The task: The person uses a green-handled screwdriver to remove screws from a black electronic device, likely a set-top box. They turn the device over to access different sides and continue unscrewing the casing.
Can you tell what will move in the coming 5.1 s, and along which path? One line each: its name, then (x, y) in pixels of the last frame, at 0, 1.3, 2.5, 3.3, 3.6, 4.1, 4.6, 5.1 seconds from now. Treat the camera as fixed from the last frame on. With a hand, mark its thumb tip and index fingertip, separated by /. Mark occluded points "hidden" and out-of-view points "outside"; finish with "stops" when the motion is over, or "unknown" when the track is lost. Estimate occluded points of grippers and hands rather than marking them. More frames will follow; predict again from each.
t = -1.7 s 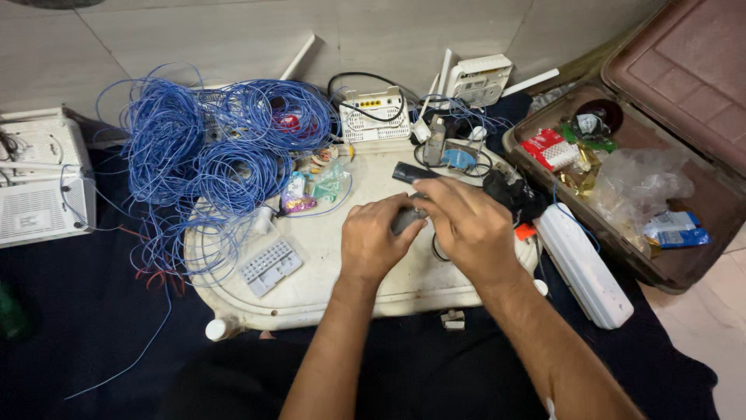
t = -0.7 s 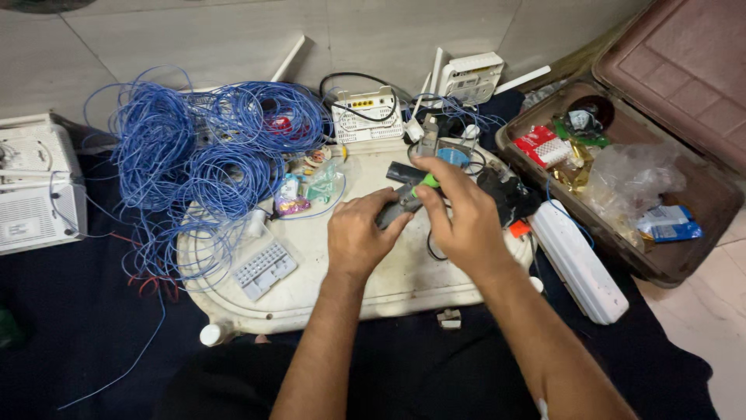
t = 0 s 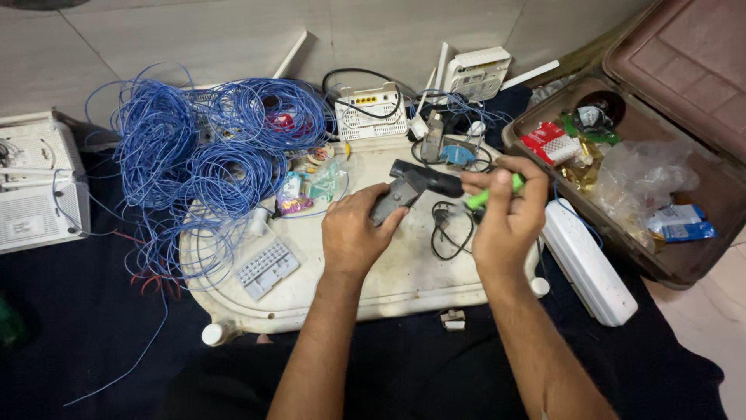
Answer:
green-handled screwdriver: (490, 194) (452, 208) (519, 201) (476, 182) (464, 185) (454, 199) (454, 204) (479, 203)
black set-top box: (394, 201) (402, 245) (432, 239) (422, 238) (425, 238) (421, 239) (427, 242) (427, 241)
left hand: (405, 211)/(386, 188) (409, 241)/(386, 187) (433, 257)/(419, 216) (429, 253)/(410, 212) (430, 253)/(412, 214) (429, 250)/(411, 214) (435, 257)/(421, 219) (430, 255)/(410, 210)
right hand: (492, 175)/(493, 165) (416, 225)/(416, 209) (545, 175)/(523, 166) (455, 195)/(450, 189) (447, 198)/(445, 192) (435, 217)/(438, 204) (429, 218)/(437, 205) (459, 216)/(455, 202)

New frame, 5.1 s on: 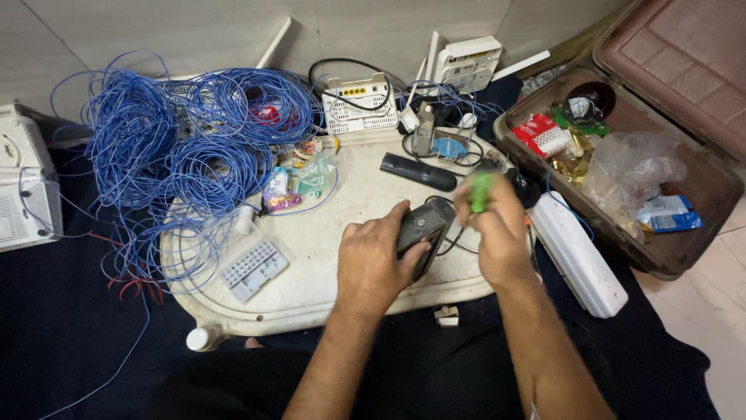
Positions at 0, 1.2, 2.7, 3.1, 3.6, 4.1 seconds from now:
green-handled screwdriver: (479, 194) (458, 200) (361, 237) (357, 235) (362, 237) (391, 208)
black set-top box: (424, 233) (392, 230) (401, 255) stops
left hand: (427, 249)/(406, 202) (360, 215)/(337, 199) (374, 262)/(344, 228) (373, 262)/(342, 228) (377, 260)/(338, 227) (382, 265)/(344, 229)
right hand: (458, 208)/(453, 193) (438, 205)/(438, 198) (359, 243)/(361, 233) (359, 241)/(360, 234) (360, 241)/(360, 225) (385, 207)/(382, 207)

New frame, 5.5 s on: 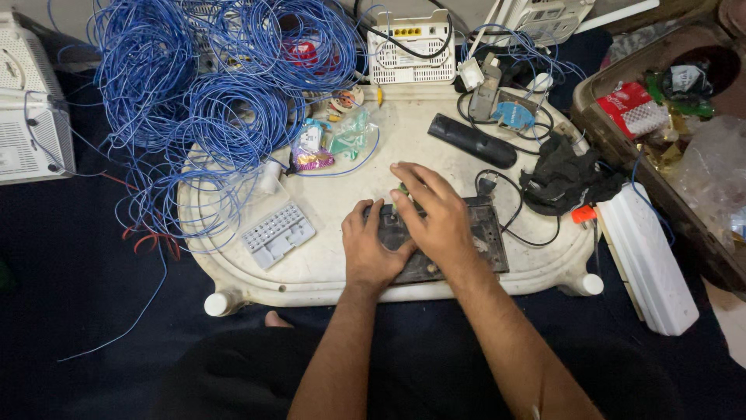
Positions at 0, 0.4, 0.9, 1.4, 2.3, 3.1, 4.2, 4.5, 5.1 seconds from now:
right hand: (395, 194)/(396, 169) (407, 198)/(408, 181) (405, 195)/(415, 182) (401, 193)/(399, 170) (392, 187)/(389, 171) (398, 183)/(397, 161) (404, 180)/(398, 157) (398, 183)/(393, 165) (390, 191)/(395, 178)

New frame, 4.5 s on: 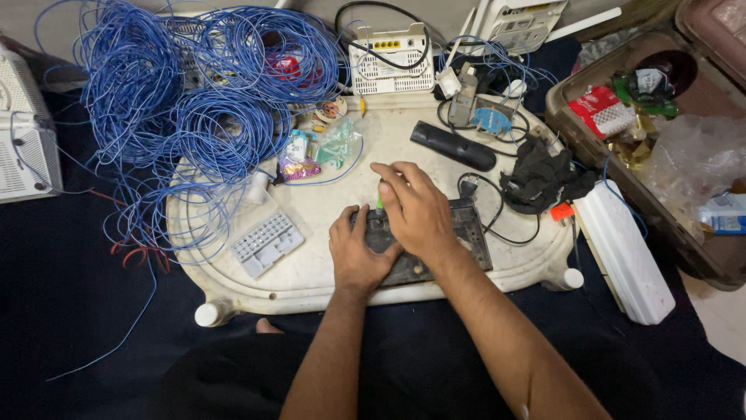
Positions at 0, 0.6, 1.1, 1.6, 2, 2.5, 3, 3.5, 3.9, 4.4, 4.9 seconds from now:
green-handled screwdriver: (380, 199) (388, 197) (396, 196) (390, 204) (388, 195) (383, 197) (388, 193) (386, 192) (388, 192) (395, 191) (393, 198)
right hand: (382, 187)/(376, 169) (375, 195)/(379, 182) (376, 187)/(386, 182) (389, 188)/(385, 173) (386, 192)/(384, 169) (376, 190)/(384, 175) (382, 185)/(388, 171) (382, 187)/(386, 171) (383, 189)/(389, 173) (374, 188)/(383, 180) (377, 206)/(385, 201)

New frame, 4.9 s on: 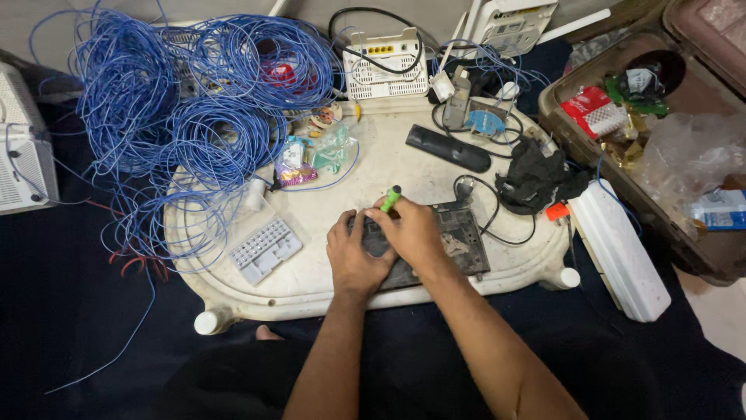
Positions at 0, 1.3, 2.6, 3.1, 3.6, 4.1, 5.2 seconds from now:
green-handled screwdriver: (389, 202) (430, 213) (497, 187) (482, 200) (478, 210) (474, 219) (450, 227)
black set-top box: (422, 246) (423, 244) (407, 223) (406, 228) (405, 226) (410, 224) (381, 214)
black power cord with plug: (494, 218) (494, 218) (494, 218) (494, 218) (494, 218) (494, 218) (500, 202)
left hand: (397, 247)/(363, 210) (403, 247)/(365, 210) (334, 209)/(329, 205) (351, 213)/(333, 203) (350, 205)/(340, 213) (421, 229)/(400, 197) (447, 252)/(447, 228)
right hand: (373, 210)/(381, 205) (425, 209)/(414, 208) (490, 191)/(476, 195) (472, 205)/(472, 204) (472, 224)/(468, 206) (467, 223)/(469, 212) (444, 241)/(443, 238)

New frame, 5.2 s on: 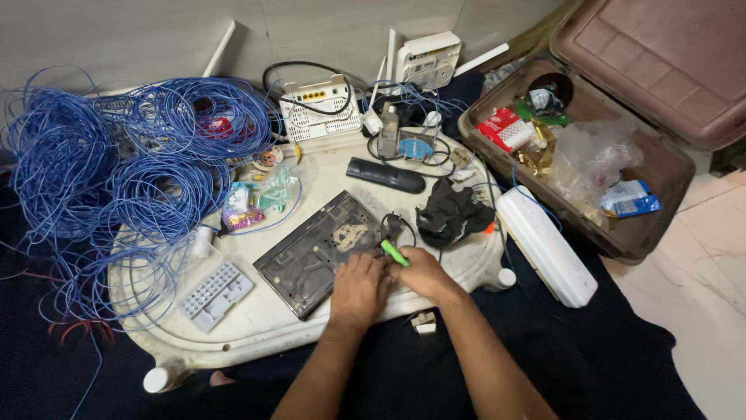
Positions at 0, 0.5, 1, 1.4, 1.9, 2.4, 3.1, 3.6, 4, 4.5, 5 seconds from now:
green-handled screwdriver: (395, 254) (398, 240) (402, 248) (422, 245) (400, 240) (399, 236) (389, 243) (394, 238) (408, 233) stops
black power cord with plug: (399, 232) (393, 233) (387, 255) (395, 274) (395, 273) (403, 287) (391, 291) (399, 293) (397, 278) (396, 273) (390, 273)
left hand: (393, 279)/(389, 256) (390, 274)/(385, 250) (379, 267)/(372, 255) (365, 258)/(363, 256) (363, 253)/(363, 245) (392, 280)/(400, 255) (370, 257)/(365, 249) (389, 272)/(369, 244) (384, 274)/(381, 259) (382, 273)/(383, 263) (362, 271)/(360, 247)
right hand: (392, 269)/(391, 266) (389, 253)/(386, 253) (407, 258)/(409, 270) (431, 257)/(437, 268) (401, 247)/(408, 256) (393, 240)/(390, 246) (378, 256)/(376, 253) (378, 251)/(379, 246) (387, 244)/(391, 234) (391, 242)/(396, 242) (394, 242)/(405, 241)

